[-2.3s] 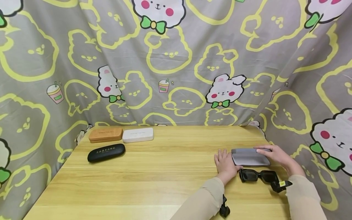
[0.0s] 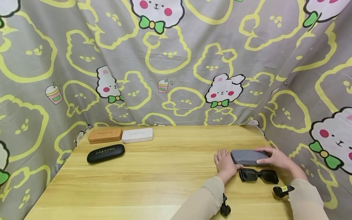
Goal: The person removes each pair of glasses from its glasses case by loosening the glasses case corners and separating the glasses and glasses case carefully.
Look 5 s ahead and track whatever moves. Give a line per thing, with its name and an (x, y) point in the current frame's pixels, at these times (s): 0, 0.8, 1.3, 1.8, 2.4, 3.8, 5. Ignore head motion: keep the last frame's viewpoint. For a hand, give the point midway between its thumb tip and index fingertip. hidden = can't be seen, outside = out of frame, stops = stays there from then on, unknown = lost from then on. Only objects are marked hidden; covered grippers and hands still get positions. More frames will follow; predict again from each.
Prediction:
right hand: (258, 156) (257, 158) (257, 156) (259, 154) (256, 152) (240, 146) (212, 143)

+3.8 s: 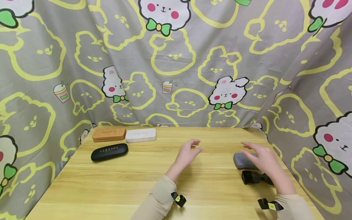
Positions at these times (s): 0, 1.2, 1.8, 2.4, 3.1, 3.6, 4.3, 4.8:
left hand: (202, 145) (170, 135) (154, 134) (140, 133) (133, 132) stops
right hand: (243, 147) (215, 144) (197, 143) (183, 142) (166, 140) (159, 138) (153, 134) (149, 132)

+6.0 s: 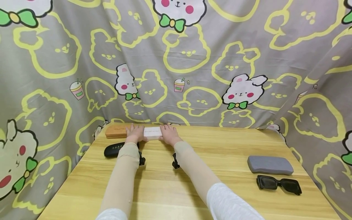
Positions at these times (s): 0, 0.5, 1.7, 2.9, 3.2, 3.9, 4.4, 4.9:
white glasses case: (152, 133) (153, 132) (158, 133) (171, 139) (176, 141) (186, 144) (194, 147) (202, 151)
left hand: (145, 134) (146, 133) (151, 134) (164, 140) (169, 142) (179, 145) (187, 148) (194, 151)
right hand: (159, 132) (160, 132) (166, 132) (180, 138) (184, 140) (195, 145) (204, 148) (212, 151)

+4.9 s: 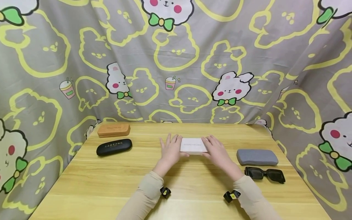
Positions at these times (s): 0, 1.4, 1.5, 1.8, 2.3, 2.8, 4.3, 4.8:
white glasses case: (193, 146) (214, 151) (215, 151) (218, 152) (222, 154) stops
left hand: (186, 147) (205, 151) (206, 152) (209, 153) (213, 154) (213, 155) (211, 153) (209, 153)
right hand: (202, 147) (222, 152) (224, 152) (226, 154) stops

